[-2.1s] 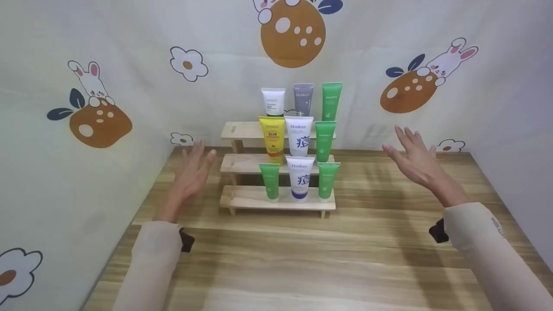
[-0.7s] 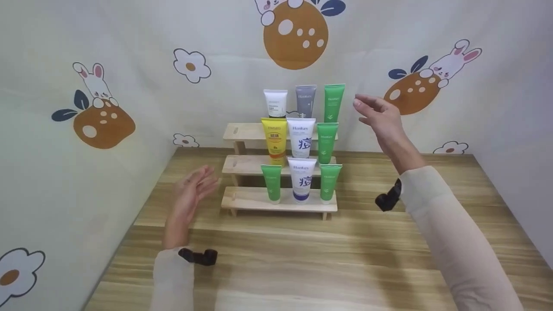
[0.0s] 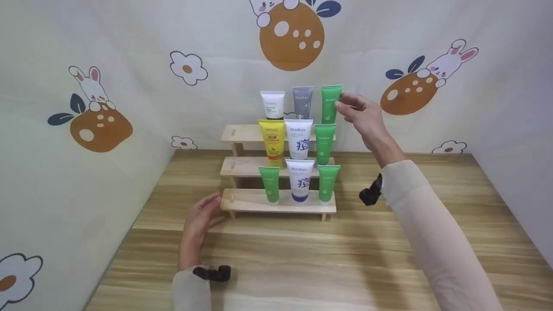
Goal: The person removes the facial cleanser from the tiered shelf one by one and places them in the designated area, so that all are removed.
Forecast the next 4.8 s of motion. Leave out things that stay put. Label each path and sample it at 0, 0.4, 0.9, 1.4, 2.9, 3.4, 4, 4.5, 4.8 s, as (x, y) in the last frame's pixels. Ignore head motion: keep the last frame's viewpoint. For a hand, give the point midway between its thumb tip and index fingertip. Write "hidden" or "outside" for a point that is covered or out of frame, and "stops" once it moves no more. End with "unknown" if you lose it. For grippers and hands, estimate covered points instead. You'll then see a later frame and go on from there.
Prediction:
green tube with white cap: (330, 105) (330, 106) (331, 107) (350, 111) (356, 165) (353, 172) stops
right hand: (334, 102) (330, 103) (328, 105) (348, 104) (356, 156) (351, 162) (351, 166) (357, 164) (357, 147)

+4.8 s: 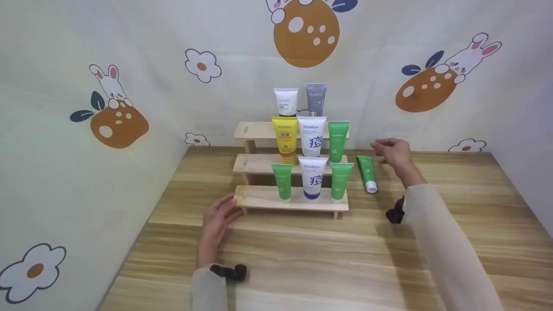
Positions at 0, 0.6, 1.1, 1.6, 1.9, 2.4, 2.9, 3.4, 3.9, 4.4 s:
gray tube with white cap: (315, 102) (315, 102) (315, 102) (315, 102) (315, 101) (321, 102) (345, 99) (374, 110) (390, 130) (388, 149)
right hand: (370, 145) (355, 96) (334, 94) (321, 96) (315, 96) (321, 92) (347, 85) (376, 95) (390, 111) (386, 132)

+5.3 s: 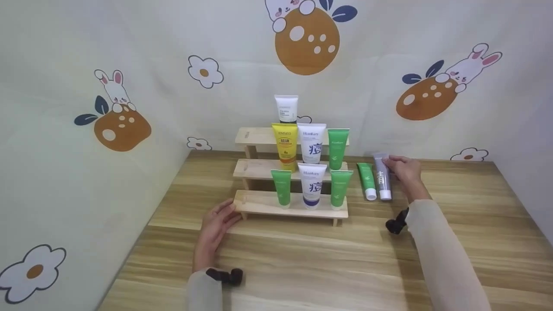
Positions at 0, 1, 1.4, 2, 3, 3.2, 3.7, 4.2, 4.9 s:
white and dark green tube: (287, 112) (287, 112) (287, 112) (287, 112) (287, 112) (287, 112) (287, 111) (287, 112) (304, 101)
right hand: (383, 160) (389, 164) (383, 140) (353, 109) (301, 95) (296, 97) (286, 102) (288, 107) (304, 88)

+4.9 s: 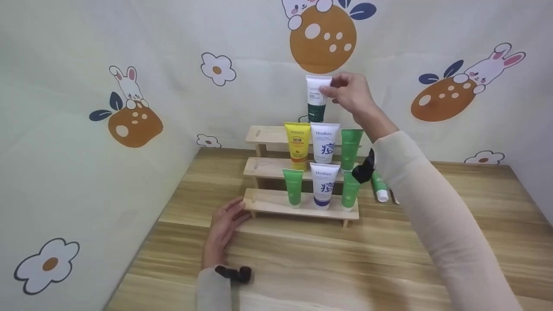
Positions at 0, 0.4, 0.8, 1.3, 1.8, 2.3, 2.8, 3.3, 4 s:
white and dark green tube: (317, 100) (338, 97) (362, 98) (392, 107) (416, 123) (426, 142) (426, 160) (422, 171) (417, 180)
right hand: (318, 87) (341, 81) (364, 82) (394, 91) (417, 106) (427, 124) (426, 144) (423, 155) (417, 165)

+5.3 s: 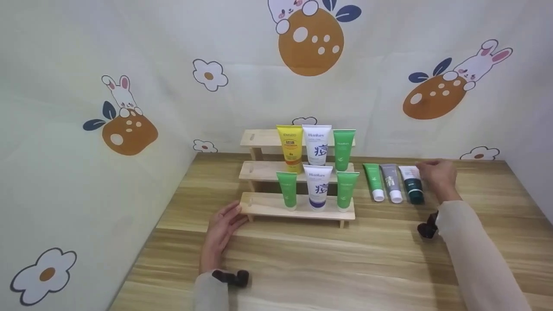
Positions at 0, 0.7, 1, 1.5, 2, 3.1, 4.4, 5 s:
green tube with white cap: (343, 150) (343, 150) (343, 150) (343, 150) (343, 150) (367, 148) (439, 161) (438, 172)
right hand: (417, 167) (391, 134) (374, 130) (351, 135) (342, 147) (365, 144) (439, 155) (439, 164)

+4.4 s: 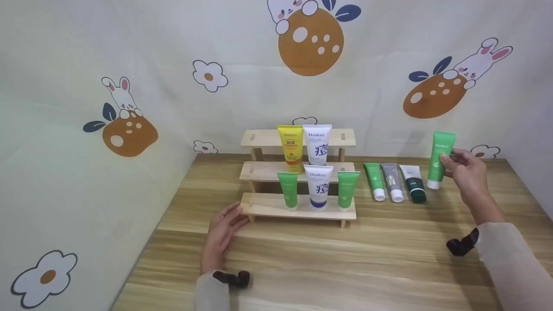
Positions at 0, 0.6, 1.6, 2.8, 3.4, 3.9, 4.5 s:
green tube with white cap: (440, 160) (439, 170) (432, 178) stops
right hand: (440, 154) (440, 163) (433, 171) (436, 157) (399, 143) (359, 139) (331, 142)

